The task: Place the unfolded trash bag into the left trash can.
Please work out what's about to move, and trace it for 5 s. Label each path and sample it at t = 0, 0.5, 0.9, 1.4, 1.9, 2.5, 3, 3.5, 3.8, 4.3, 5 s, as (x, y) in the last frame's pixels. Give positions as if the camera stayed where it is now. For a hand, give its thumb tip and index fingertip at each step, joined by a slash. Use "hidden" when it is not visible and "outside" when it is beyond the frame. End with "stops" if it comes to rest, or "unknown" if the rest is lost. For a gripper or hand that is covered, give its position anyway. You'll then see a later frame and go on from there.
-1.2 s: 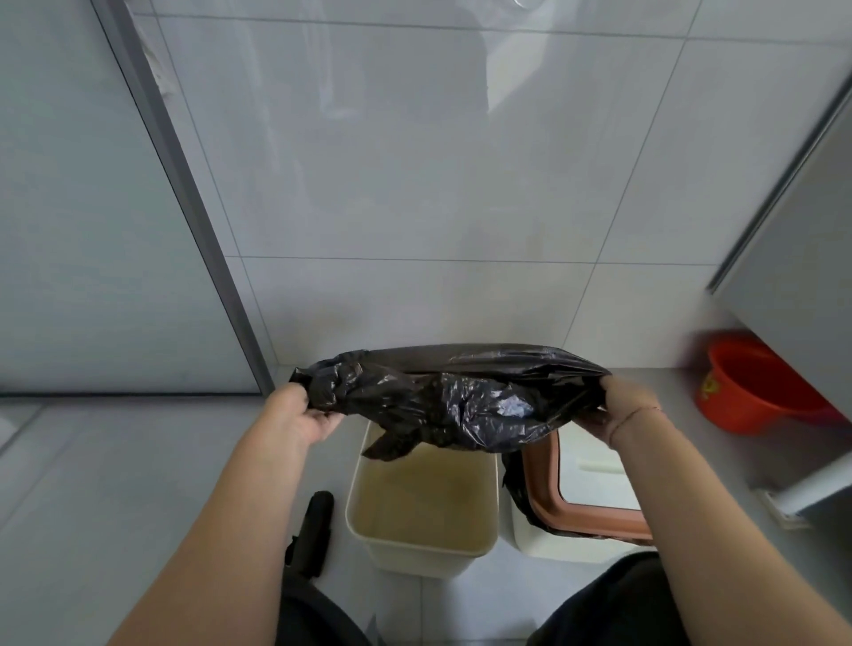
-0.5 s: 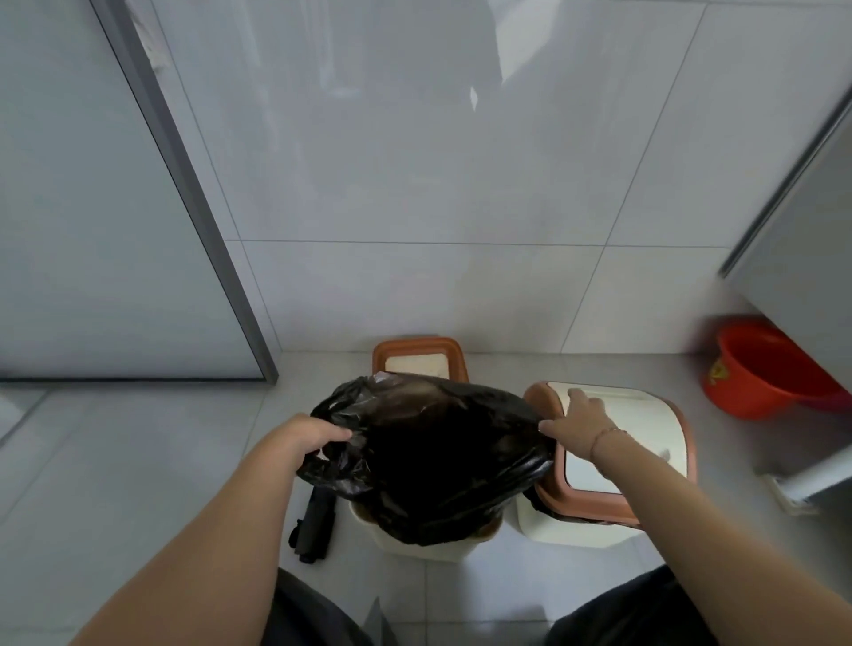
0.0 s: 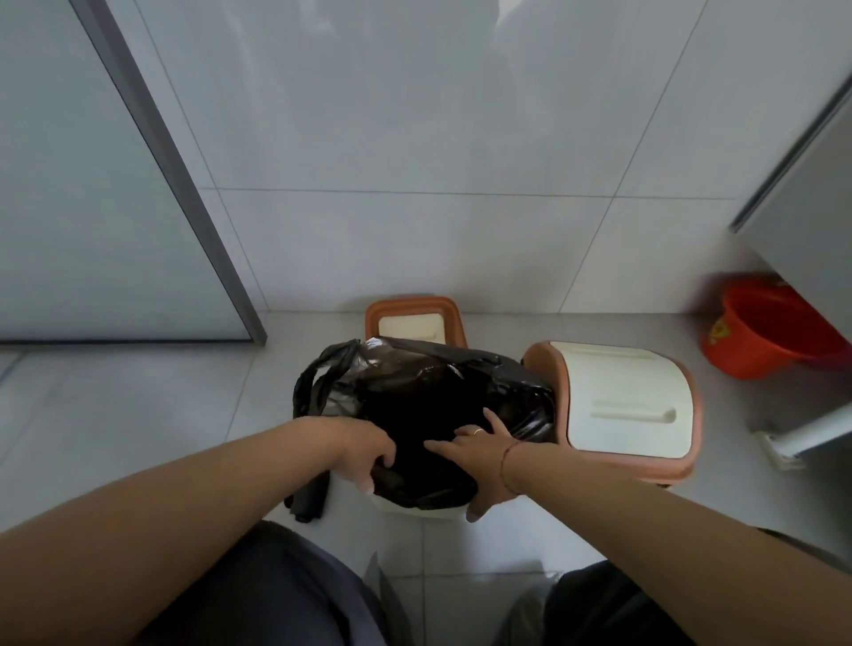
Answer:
black trash bag: (423, 416) (418, 432) (423, 442) (427, 436) (427, 440) (415, 448) (410, 443) (428, 431) (429, 443) stops
cream trash can body: (423, 503) (423, 503) (423, 503) (423, 503) (414, 383) (408, 421) (407, 438) (422, 446) stops
left hand: (374, 487)/(389, 464) (337, 467)/(356, 477) (345, 516)/(357, 485) (374, 402)/(374, 372) (388, 349)/(386, 357) (374, 347)/(377, 369) (347, 364)/(347, 395) (411, 427)/(414, 425) (385, 432)/(401, 407) (397, 434)/(410, 418) (400, 469)/(404, 457)
right hand: (464, 512)/(426, 440) (453, 506)/(439, 485) (507, 529)/(514, 518) (492, 397)/(517, 363) (472, 381)/(480, 355) (477, 389)/(465, 394) (483, 477)/(471, 478) (422, 456)/(414, 425) (435, 489)/(421, 456) (432, 476)/(436, 471) (416, 488)/(419, 479)

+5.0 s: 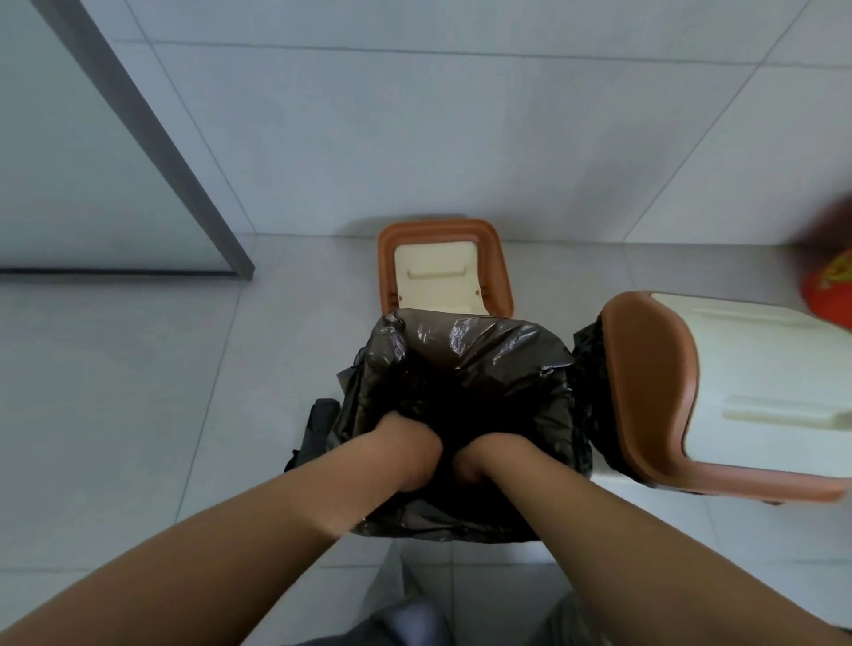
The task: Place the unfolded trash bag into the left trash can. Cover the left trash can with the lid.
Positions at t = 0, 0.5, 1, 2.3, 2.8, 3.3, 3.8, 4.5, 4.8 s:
black trash bag: (459, 416) (460, 421) (454, 416) (456, 450) (456, 450) (456, 450) (456, 450) (456, 450) (429, 523)
brown and cream swing lid: (441, 272) (441, 272) (441, 272) (444, 268) (437, 216) (462, 213) (462, 395) (461, 414) (461, 426)
left hand: (430, 458)/(433, 436) (351, 479)/(364, 498) (330, 467)/(335, 475) (385, 262)/(401, 276) (336, 212)/(384, 221) (336, 270)/(363, 264) (363, 309)/(394, 341) (357, 379)/(381, 382) (360, 386)/(375, 384)
right hand: (449, 475)/(450, 457) (588, 489)/(580, 491) (570, 499)/(551, 511) (507, 228)/(511, 256) (539, 199)/(494, 212) (580, 238)/(566, 205) (578, 348)/(551, 333) (561, 386)/(546, 403) (559, 393)/(548, 396)

